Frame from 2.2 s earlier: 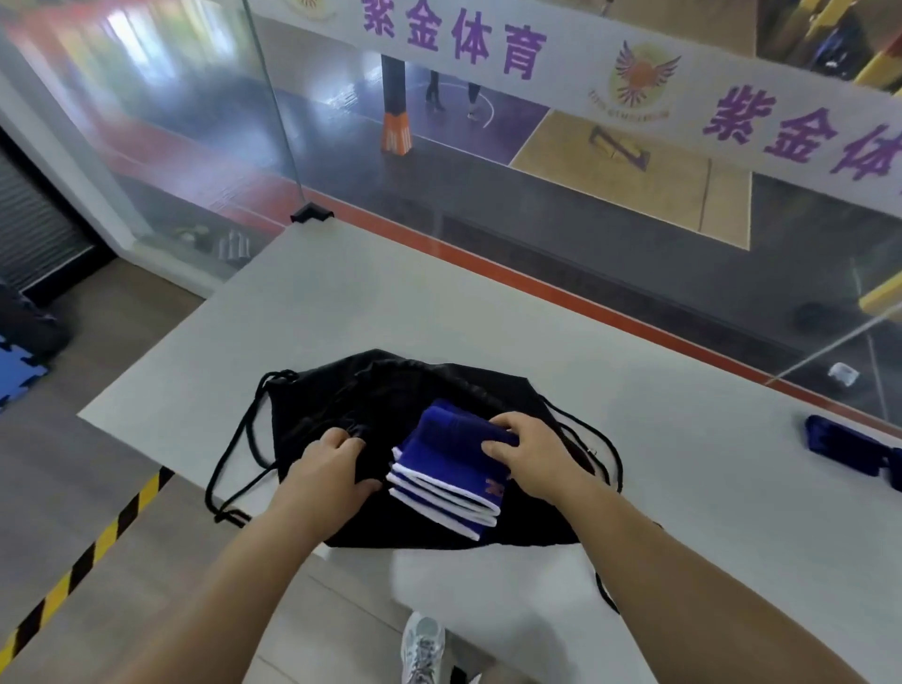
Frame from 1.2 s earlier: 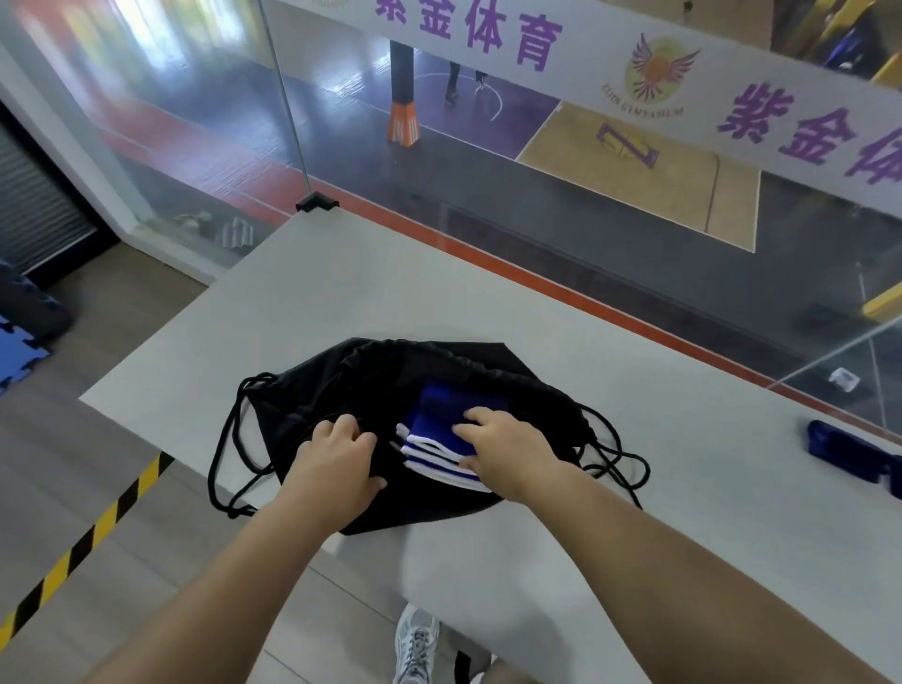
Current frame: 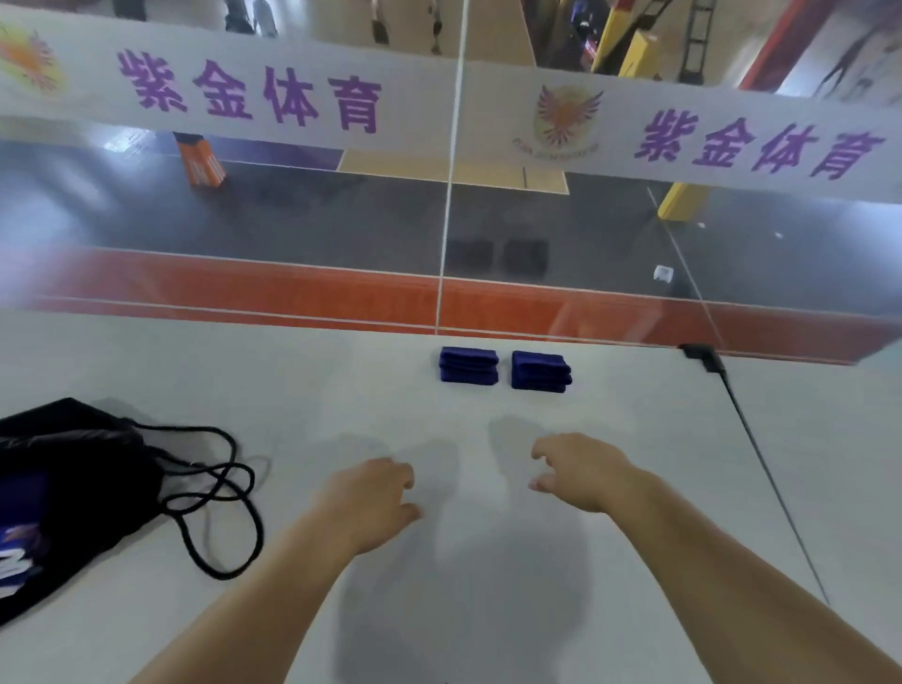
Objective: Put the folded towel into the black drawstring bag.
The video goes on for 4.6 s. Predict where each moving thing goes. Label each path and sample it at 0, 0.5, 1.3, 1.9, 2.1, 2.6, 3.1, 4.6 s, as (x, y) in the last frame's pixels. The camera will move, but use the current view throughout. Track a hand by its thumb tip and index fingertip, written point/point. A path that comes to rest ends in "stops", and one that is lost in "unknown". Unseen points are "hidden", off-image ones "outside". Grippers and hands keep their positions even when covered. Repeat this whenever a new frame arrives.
black drawstring bag: (68, 494) (68, 494) (68, 494) (68, 494) (68, 494) (68, 494) (68, 494) (102, 532)
small folded navy cloth: (468, 365) (470, 363) (458, 461) (461, 498) (459, 501) (451, 488) (388, 479) outside
small folded navy cloth: (540, 371) (536, 377) (523, 479) (528, 500) (537, 510) (473, 541) (403, 517) outside
left hand: (426, 500)/(413, 475) (468, 379)/(464, 350) (453, 444)/(458, 448) (459, 503)/(443, 487) (452, 504)/(448, 494) (436, 493)/(438, 483) (302, 512)/(306, 493) outside
right hand: (527, 477)/(530, 451) (545, 376)/(546, 351) (529, 474)/(526, 468) (533, 518)/(541, 496) (550, 525)/(551, 512) (494, 536)/(487, 522) (418, 517)/(418, 507) outside

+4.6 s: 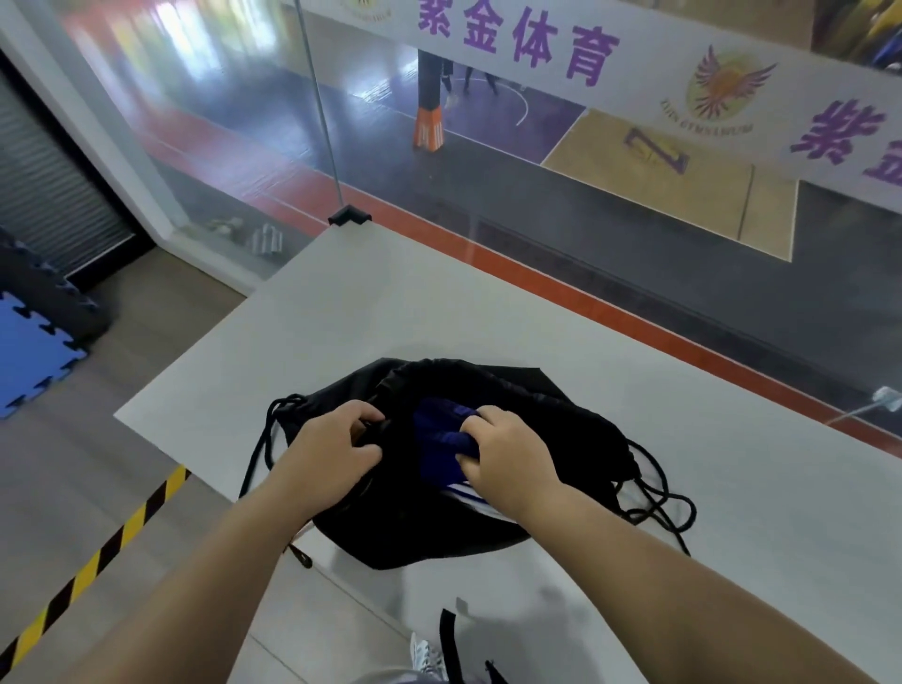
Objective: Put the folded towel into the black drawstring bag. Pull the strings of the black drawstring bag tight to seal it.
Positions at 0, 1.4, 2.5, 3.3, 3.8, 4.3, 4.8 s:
black drawstring bag: (444, 465) (437, 461) (586, 333) (714, 502) (617, 442) (632, 429) (615, 420)
left hand: (375, 449)/(386, 417) (393, 408)/(381, 383) (495, 63)/(458, 67) outside (741, 336)/(741, 319) (773, 307)/(766, 289) (697, 311)/(683, 302)
right hand: (459, 455)/(466, 443) (581, 444)/(592, 436) outside outside outside (786, 344)/(794, 327) outside

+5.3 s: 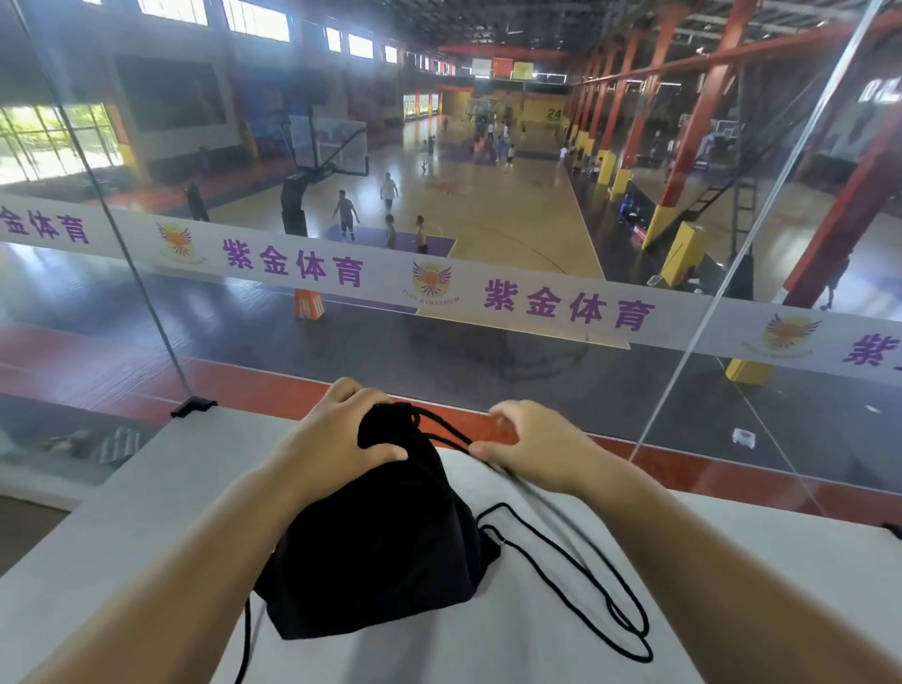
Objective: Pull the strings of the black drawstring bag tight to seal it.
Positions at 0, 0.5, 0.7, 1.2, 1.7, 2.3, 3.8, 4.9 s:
black drawstring bag: (378, 533) (368, 516) (360, 518) (359, 530) (358, 543) (389, 531) (417, 520) (419, 502)
left hand: (408, 449)/(399, 403) (307, 433)/(282, 462) (297, 410)/(299, 432) (233, 374)/(251, 392) (325, 422)/(309, 454) (304, 423)/(297, 437) (382, 427)/(377, 392) (343, 385)/(314, 425)
right hand: (469, 443)/(485, 411) (450, 383)/(436, 386) (426, 364)/(405, 334) (320, 447)/(316, 412) (322, 460)/(330, 433) (408, 464)/(390, 415) (505, 400)/(498, 393) (554, 387)/(580, 424)

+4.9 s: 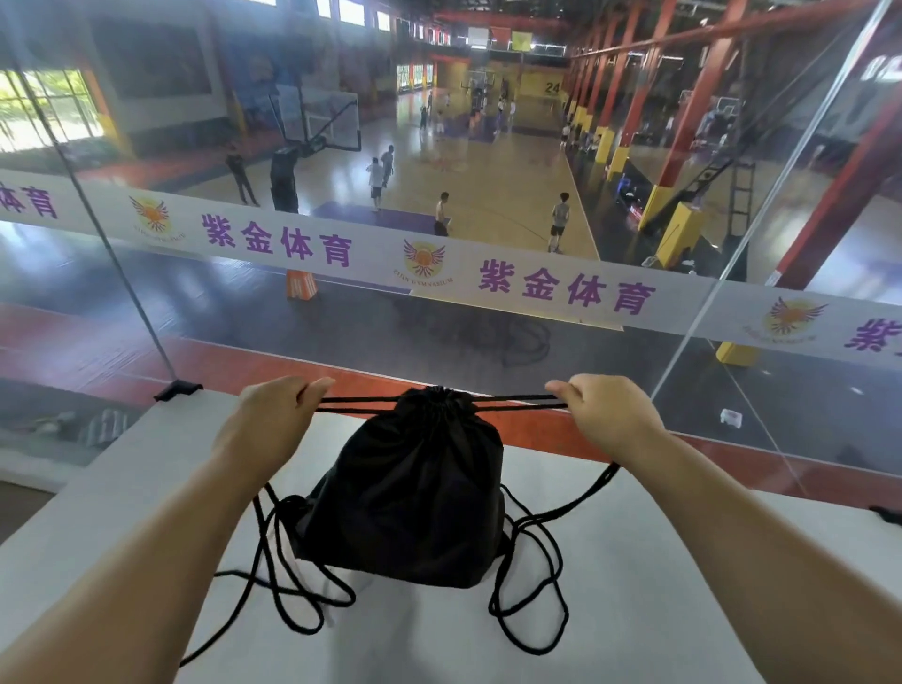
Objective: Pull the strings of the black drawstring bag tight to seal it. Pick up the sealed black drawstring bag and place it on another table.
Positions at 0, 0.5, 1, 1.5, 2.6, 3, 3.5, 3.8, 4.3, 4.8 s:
black drawstring bag: (409, 494) (400, 501) (410, 496) (392, 509) (439, 539) (467, 664) outside hidden hidden hidden
left hand: (328, 372)/(298, 414) (385, 404)/(359, 439) (378, 412)/(361, 433) (364, 390)/(371, 393) (385, 476)/(379, 491) (392, 501)/(392, 505) outside unknown
right hand: (551, 374)/(577, 413) (476, 431)/(488, 449) (516, 392)/(533, 422) (402, 410)/(400, 378) (479, 416)/(475, 422) (519, 472)/(520, 479) outside unknown

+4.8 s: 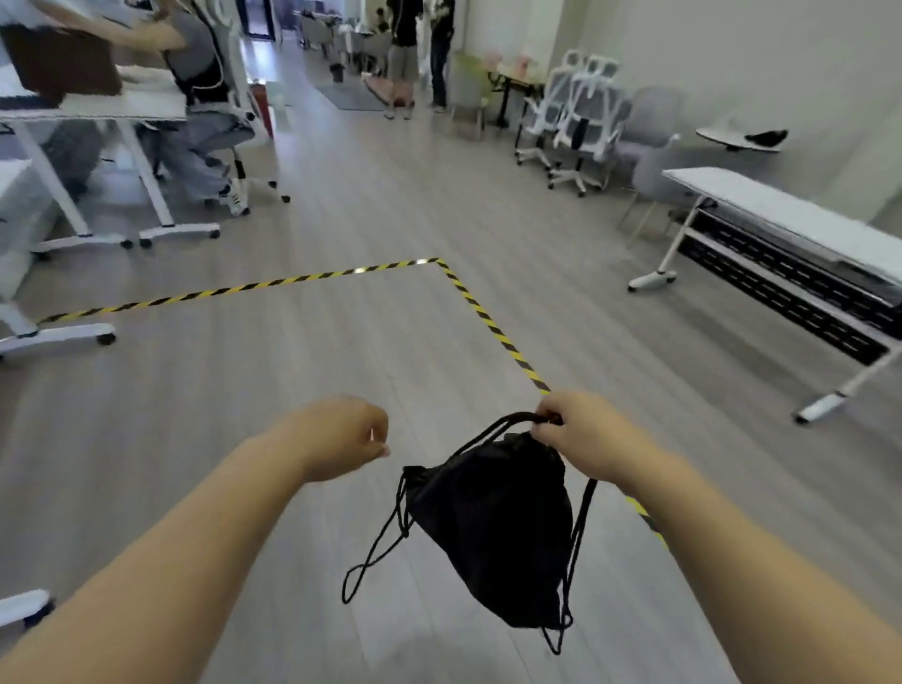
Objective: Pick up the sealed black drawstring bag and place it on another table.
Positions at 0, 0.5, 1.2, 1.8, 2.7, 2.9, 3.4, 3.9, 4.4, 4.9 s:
black drawstring bag: (496, 525) (615, 393) (714, 291) (720, 226) (777, 179) (785, 159) (803, 135) (823, 123) (787, 152) (769, 167)
left hand: (396, 438)/(386, 436) (548, 321)/(540, 322) (655, 246)/(647, 248) (684, 197)/(678, 200) (743, 174)/(737, 176) (768, 153)/(765, 154) (811, 125)/(819, 119) (834, 104)/(835, 103) (775, 160)/(778, 160) (749, 178)/(753, 181)
right hand: (536, 424)/(541, 432) (674, 330)/(675, 341) (756, 249)/(760, 256) (768, 202)/(764, 204) (811, 155)/(808, 158) (824, 132)/(822, 137) (845, 97)/(841, 100) (872, 88)/(869, 89) (803, 151)/(800, 152) (774, 174)/(769, 177)

